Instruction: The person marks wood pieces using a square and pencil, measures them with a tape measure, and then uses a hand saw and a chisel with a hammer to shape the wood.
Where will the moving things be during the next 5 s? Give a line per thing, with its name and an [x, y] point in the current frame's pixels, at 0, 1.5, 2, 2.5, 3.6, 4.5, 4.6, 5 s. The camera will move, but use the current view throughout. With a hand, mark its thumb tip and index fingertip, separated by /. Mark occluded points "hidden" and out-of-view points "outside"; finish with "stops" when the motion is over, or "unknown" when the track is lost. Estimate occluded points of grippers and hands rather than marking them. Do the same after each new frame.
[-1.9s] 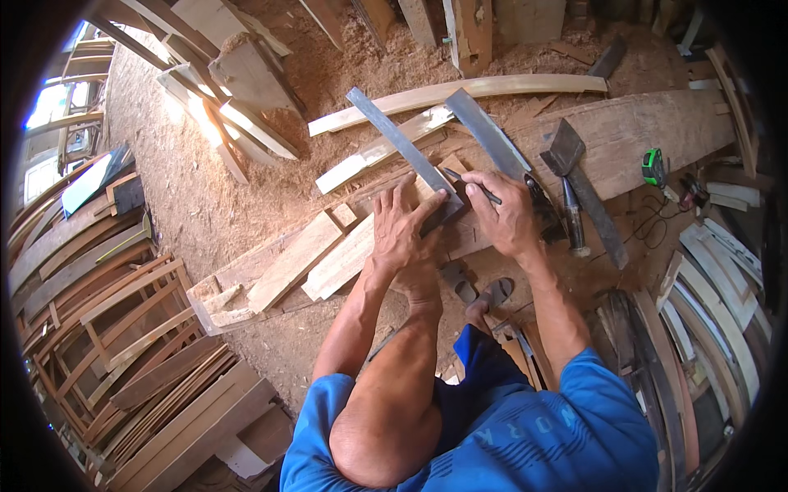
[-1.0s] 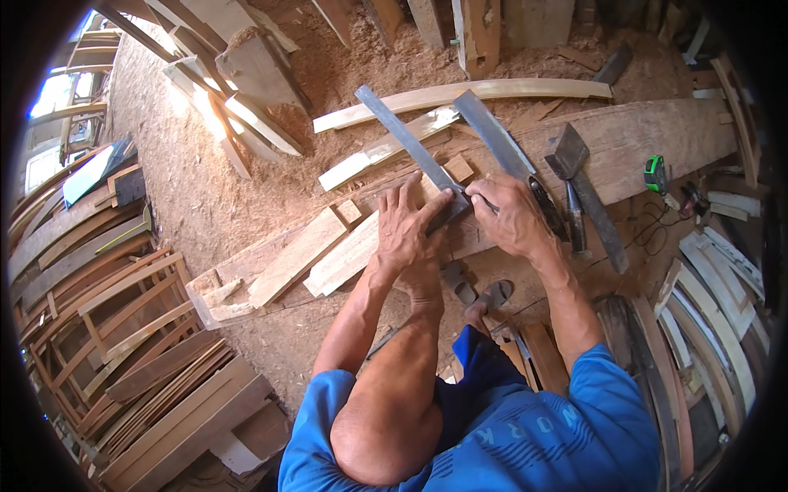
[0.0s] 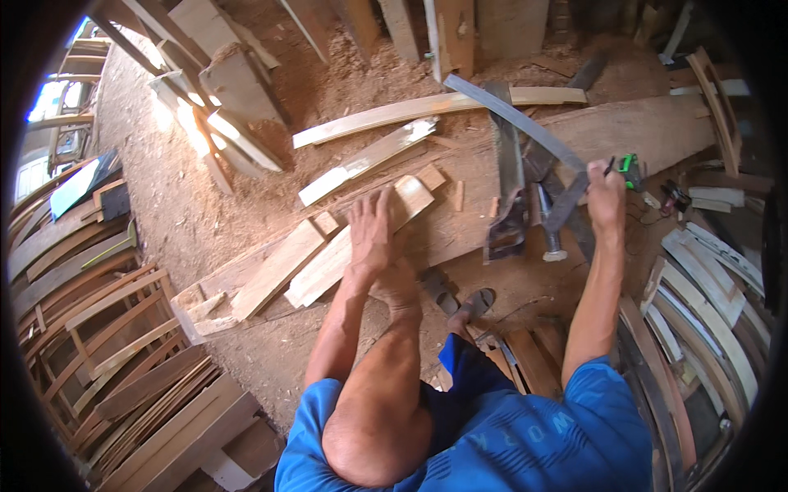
metal try square: [539, 133] [590, 144] stops
dark pencil: [609, 166] [601, 152] stops
green tape measure: [629, 170] [461, 244] [423, 202] [475, 161] [574, 148] [629, 164] stops
hand saw with black handle: [508, 175] [508, 175] [508, 175] [508, 175] [508, 175] [494, 183] [494, 182] [460, 228]
pale wooden plank with notched end: [357, 241] [358, 240] [358, 240] [369, 243] [361, 241] [354, 247] [356, 248] [345, 252]
left hand: [409, 230]/[388, 188] [432, 270]/[426, 260] [290, 289]/[293, 290] [291, 279]/[294, 282] [367, 239]/[337, 206] [412, 229]/[398, 192] [411, 228]/[398, 191] [398, 212]/[397, 186]
right hand: [592, 158]/[585, 184] [468, 258]/[457, 196] [442, 217]/[411, 194] [484, 176]/[461, 155] [569, 157]/[576, 117] [479, 231]/[489, 239] [482, 231]/[488, 239] [501, 269]/[509, 240]

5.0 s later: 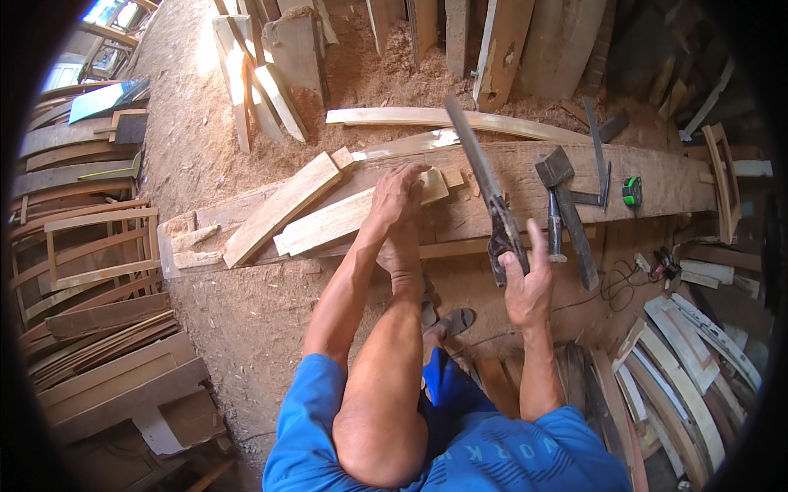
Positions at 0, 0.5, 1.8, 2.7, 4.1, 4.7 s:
hand saw with black handle: [490, 191] [475, 214] [473, 212] [469, 206] [465, 202] [449, 161]
left hand: [421, 190]/[428, 165] [421, 179]/[434, 168] [419, 174]/[432, 168] [417, 179]/[431, 168] [419, 177]/[428, 169] [426, 178]/[431, 170]
right hand: [512, 251]/[523, 229] [489, 270]/[498, 242] [490, 272]/[495, 244] [482, 263]/[487, 234] [481, 256]/[483, 228] [468, 214]/[470, 188]

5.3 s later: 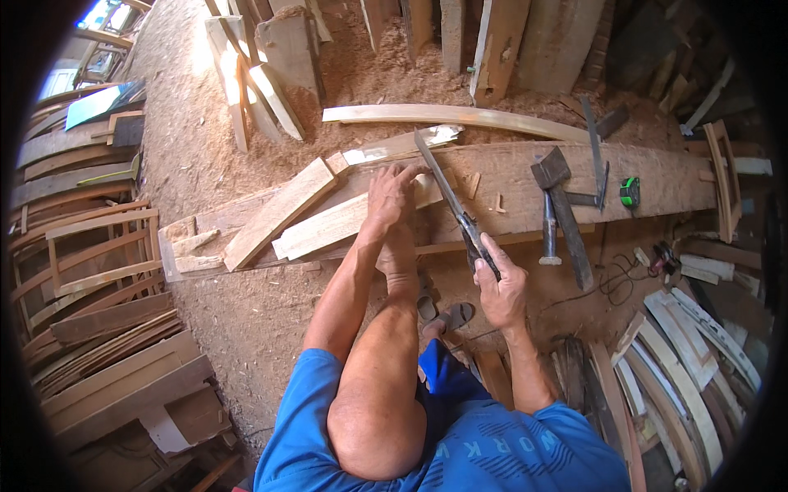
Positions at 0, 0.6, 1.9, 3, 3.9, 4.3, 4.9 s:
hand saw with black handle: [457, 207] [461, 231] [463, 240] [445, 177] [445, 174] [443, 201] [437, 163]
right hand: [479, 262]/[482, 235] [478, 278]/[481, 248] [480, 290]/[484, 261] [463, 236]/[469, 206] [461, 236]/[467, 208] [463, 248]/[468, 219] [456, 222]/[460, 193]

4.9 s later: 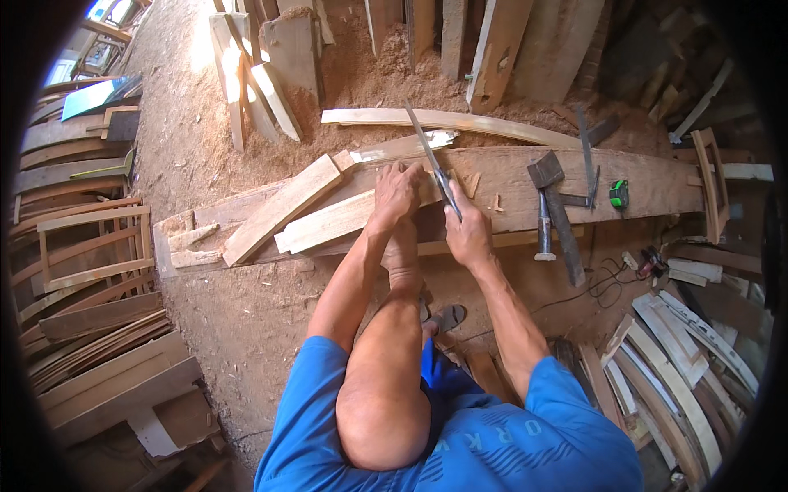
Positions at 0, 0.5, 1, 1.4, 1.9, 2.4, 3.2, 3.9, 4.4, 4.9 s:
hand saw with black handle: [435, 164] [436, 184] [445, 209] [432, 170] [440, 203] [436, 187] [428, 173] [477, 200] [452, 214] [444, 214]
left hand: [416, 181]/[419, 176] [413, 179]/[416, 174] [411, 180]/[414, 175] [415, 197]/[418, 178] [417, 207]/[416, 179] [419, 206]/[420, 171] [416, 197]/[413, 175] [415, 200]/[411, 172] [418, 209]/[415, 181] [411, 203]/[407, 173]
right hand: [453, 220]/[456, 193] [458, 243]/[464, 216] [465, 267]/[470, 241] [448, 215]/[452, 191] [462, 259]/[461, 233] [460, 240]/[459, 214] [455, 230]/[452, 205] [490, 254]/[495, 223] [474, 269]/[476, 240] [463, 268]/[464, 241]

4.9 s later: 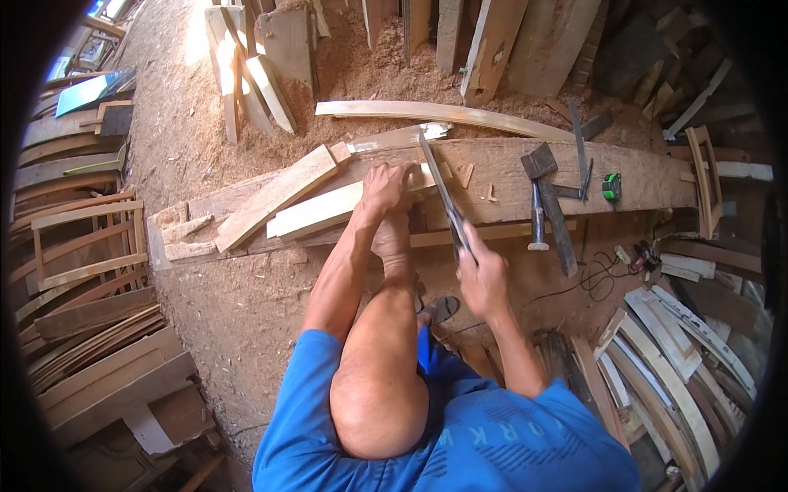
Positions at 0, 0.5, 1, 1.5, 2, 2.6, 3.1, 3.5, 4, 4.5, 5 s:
hand saw with black handle: [447, 202] [456, 228] [459, 242] [466, 204] [460, 214] [450, 232] [438, 206] [477, 184] [466, 189] [459, 196] [448, 206]
left hand: [413, 191]/[411, 161] [400, 177]/[405, 164] [402, 179]/[405, 166] [417, 199]/[416, 164] [413, 209]/[415, 169] [407, 207]/[411, 169] [408, 207]/[412, 169] [402, 189]/[403, 167] [412, 182]/[405, 163] [407, 209]/[406, 169] [403, 184]/[416, 170]
right hand: [465, 256]/[467, 229] [472, 276]/[473, 247] [477, 287]/[479, 259] [487, 262]/[491, 237] [481, 268]/[486, 246] [470, 282]/[477, 254] [458, 257]/[464, 231] [492, 244]/[499, 218] [485, 255]/[492, 228] [479, 257]/[487, 230] [473, 262]/[477, 236]

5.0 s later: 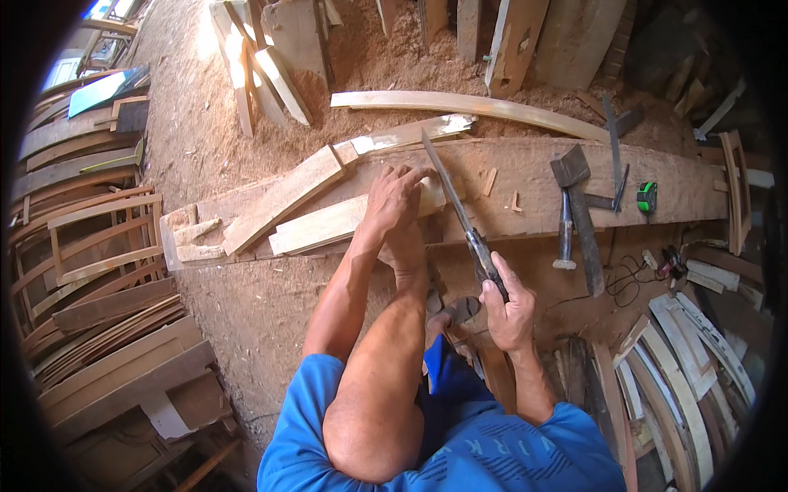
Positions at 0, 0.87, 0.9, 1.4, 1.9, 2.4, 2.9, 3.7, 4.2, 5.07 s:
hand saw with black handle: [463, 219] [460, 222] [460, 222] [458, 207] [461, 222] [463, 221] [463, 218] [455, 201] [458, 229] [462, 242]
right hand: [488, 283]/[494, 253] [482, 283]/[486, 252] [481, 281]/[486, 251] [475, 270]/[480, 240] [482, 280]/[489, 249] [484, 281]/[489, 251] [482, 277]/[487, 247] [475, 260]/[477, 229] [476, 284]/[482, 252] [472, 290]/[479, 258]

